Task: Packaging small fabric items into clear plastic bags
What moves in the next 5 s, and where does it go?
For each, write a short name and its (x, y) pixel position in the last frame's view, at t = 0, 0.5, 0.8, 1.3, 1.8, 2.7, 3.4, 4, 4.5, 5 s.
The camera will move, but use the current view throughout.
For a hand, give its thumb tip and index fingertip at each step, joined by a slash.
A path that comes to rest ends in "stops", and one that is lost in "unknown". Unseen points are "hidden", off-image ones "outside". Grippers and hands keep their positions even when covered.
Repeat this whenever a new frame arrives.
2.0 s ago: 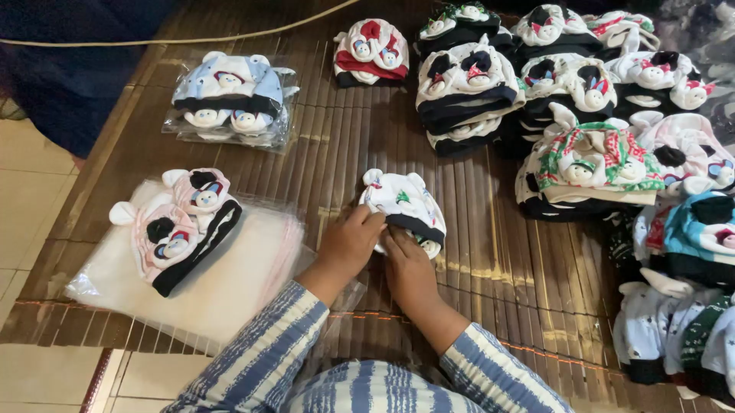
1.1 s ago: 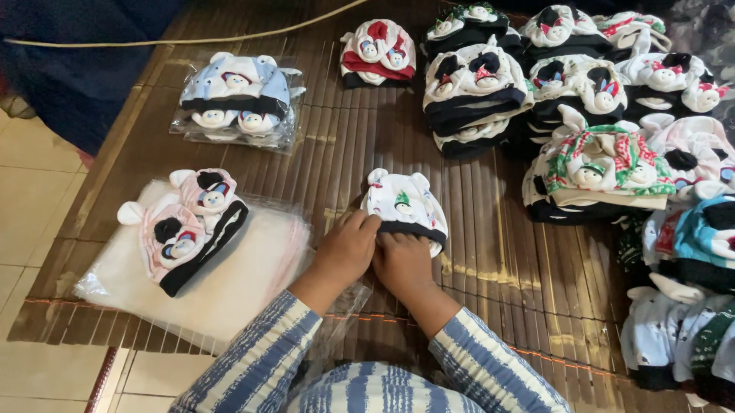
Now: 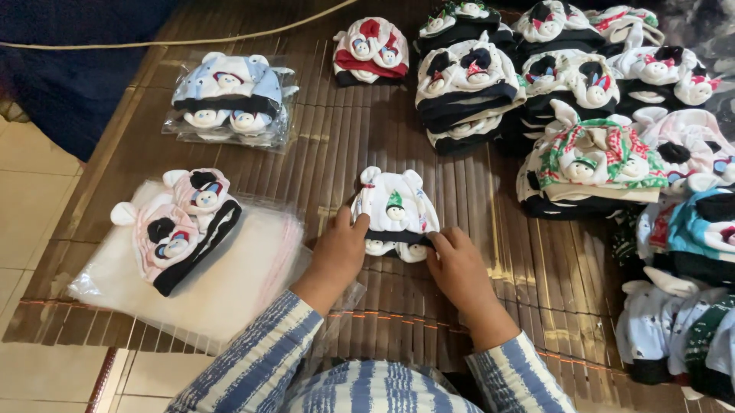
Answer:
left hand: (359, 233)/(362, 224) (366, 236)/(365, 234) (374, 269)/(382, 246) (374, 256)/(375, 252) (388, 215)/(391, 185) (395, 223)/(404, 192) (400, 225)/(402, 201) (400, 224)/(396, 205) (400, 224)/(402, 198) (400, 225)/(404, 198)
right hand: (431, 251)/(427, 236) (438, 251)/(435, 245) (428, 260)/(421, 246) (424, 266)/(419, 253) (395, 211)/(394, 185) (411, 189)/(416, 178) (386, 177)/(393, 168) (378, 171)/(381, 163) (418, 185)/(424, 180) (418, 172)/(420, 167)

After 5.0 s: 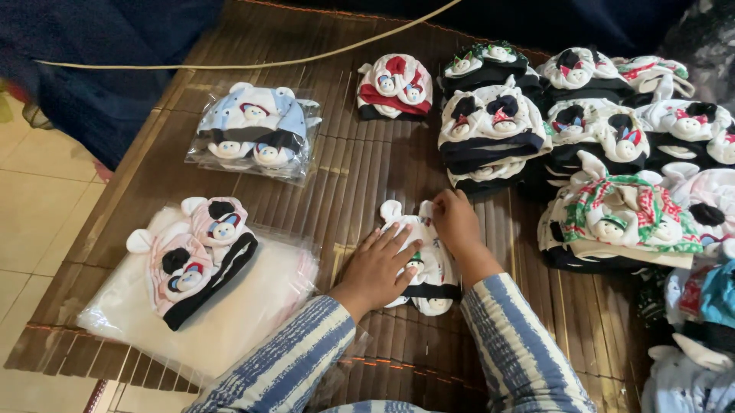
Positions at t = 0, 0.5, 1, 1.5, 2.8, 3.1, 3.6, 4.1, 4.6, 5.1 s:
white baby hat and booties set with green tree motif: (419, 255) (410, 255) (410, 271) (410, 273) (399, 286) (399, 286) (399, 286) (399, 286) (411, 263) (417, 264)
clear plastic bag: hidden hidden hidden hidden (294, 376) (319, 371) (346, 304) (304, 291) (309, 284) (319, 276)
left hand: (416, 269)/(421, 241) (408, 271)/(413, 240) (406, 273)/(408, 237) (408, 272)/(408, 242) (246, 293)/(238, 262) (251, 293)/(242, 261) (268, 281)/(277, 267) (273, 241)/(288, 199) (276, 244)/(292, 190) (289, 237)/(280, 205)
right hand: (435, 210)/(438, 205) (400, 257)/(406, 226) (412, 280)/(417, 246) (411, 287)/(418, 251) (347, 384)/(325, 366) (378, 356)/(367, 349) (418, 318)/(411, 302) (352, 364)/(348, 343) (437, 270)/(461, 262) (446, 275)/(455, 266)

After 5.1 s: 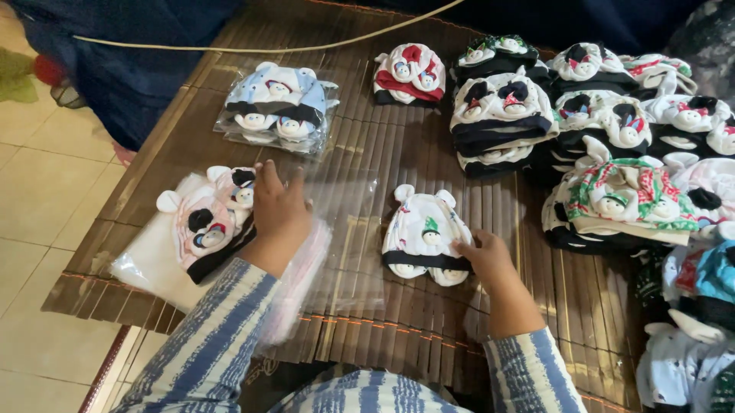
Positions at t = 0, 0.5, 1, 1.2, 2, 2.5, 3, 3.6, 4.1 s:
white baby hat and booties set with green tree motif: (427, 234) (452, 240) (451, 242) (447, 239) (439, 236) (477, 235) (484, 236) (497, 234) (508, 231)
clear plastic bag: (331, 241) (331, 241) (331, 241) (331, 241) (331, 241) (344, 247) (378, 220) (388, 208) (390, 194)
left hand: (307, 205)/(300, 173) (413, 259)/(433, 235) (423, 264)/(432, 257) (434, 270)/(442, 258) (394, 295)/(394, 271) (332, 306)/(338, 286) (379, 272)/(384, 260) (384, 265)/(399, 268) (395, 240)/(392, 244)
right hand: (454, 247)/(462, 240) (475, 244)/(492, 243) (470, 250)/(489, 239) (468, 246)/(481, 237) (454, 264)/(455, 239) (490, 258)/(499, 237) (496, 258)/(506, 237) (505, 254)/(519, 234) (520, 258)/(535, 237)

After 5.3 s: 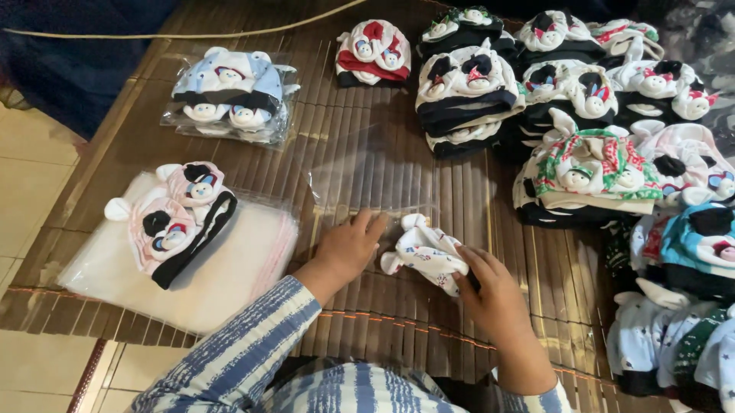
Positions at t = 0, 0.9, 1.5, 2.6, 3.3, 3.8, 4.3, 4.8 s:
white baby hat and booties set with green tree motif: (430, 254) (414, 239) (413, 219) (412, 225) (399, 200) (396, 195) stops
clear plastic bag: (370, 178) (384, 186) (411, 209) (409, 222) (397, 209) (397, 205) (396, 204) (394, 211)
left hand: (372, 242)/(382, 215) (399, 240)/(410, 222) (445, 269)/(457, 256) (438, 279)/(451, 257) (439, 274)/(453, 252) (436, 277)/(450, 257) (435, 280)/(450, 257) (421, 268)/(432, 245)
right hand: (457, 276)/(461, 249) (416, 261)/(434, 239) (442, 250)/(449, 239) (416, 278)/(409, 245) (393, 246)/(386, 220) (388, 236)/(386, 213) (387, 236)/(386, 209) (420, 273)/(412, 235)

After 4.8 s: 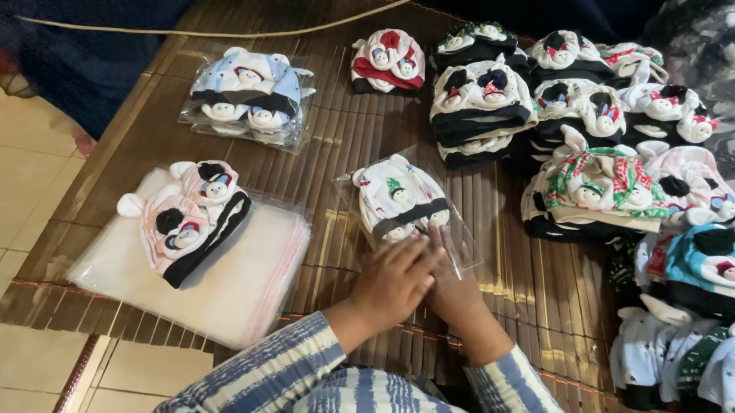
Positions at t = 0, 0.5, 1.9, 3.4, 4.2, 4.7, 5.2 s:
clear plastic bag: (405, 216) (407, 220) (397, 237) stops
left hand: (432, 274)/(444, 252) (370, 239)/(353, 214) (405, 203)/(391, 170) (406, 207)/(386, 170) (404, 217)/(392, 180) (393, 227)/(390, 193) (351, 239)/(343, 242)
right hand: (425, 279)/(419, 240) (487, 232)/(486, 225) (407, 201)/(408, 170) (408, 201)/(412, 172) (407, 216)/(407, 188) (424, 221)/(426, 193) (455, 256)/(456, 255)

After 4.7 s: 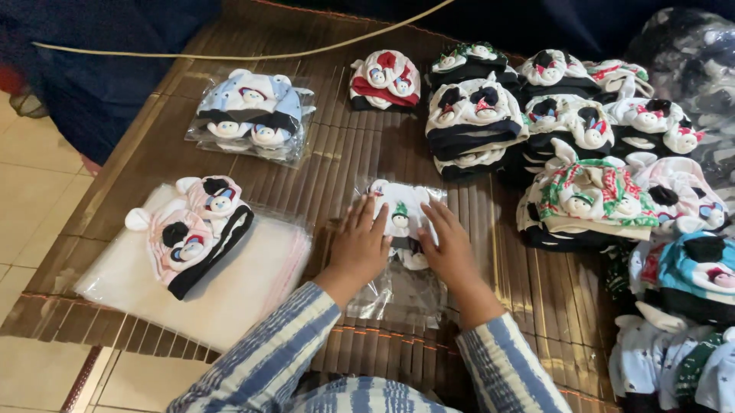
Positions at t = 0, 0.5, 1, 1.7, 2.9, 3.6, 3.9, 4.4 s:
left hand: (390, 237)/(387, 204) (349, 250)/(342, 253) (341, 252)/(343, 252) (348, 264)/(347, 257) (350, 260)/(346, 251) (347, 249)/(348, 245) (349, 246)/(351, 243) (350, 257)/(351, 255)
right hand: (421, 231)/(422, 204) (451, 265)/(453, 264) (450, 272)/(451, 272) (445, 276)/(447, 275) (446, 278)/(448, 275) (453, 267)/(453, 265) (453, 267)/(452, 266) (449, 272)/(447, 269)

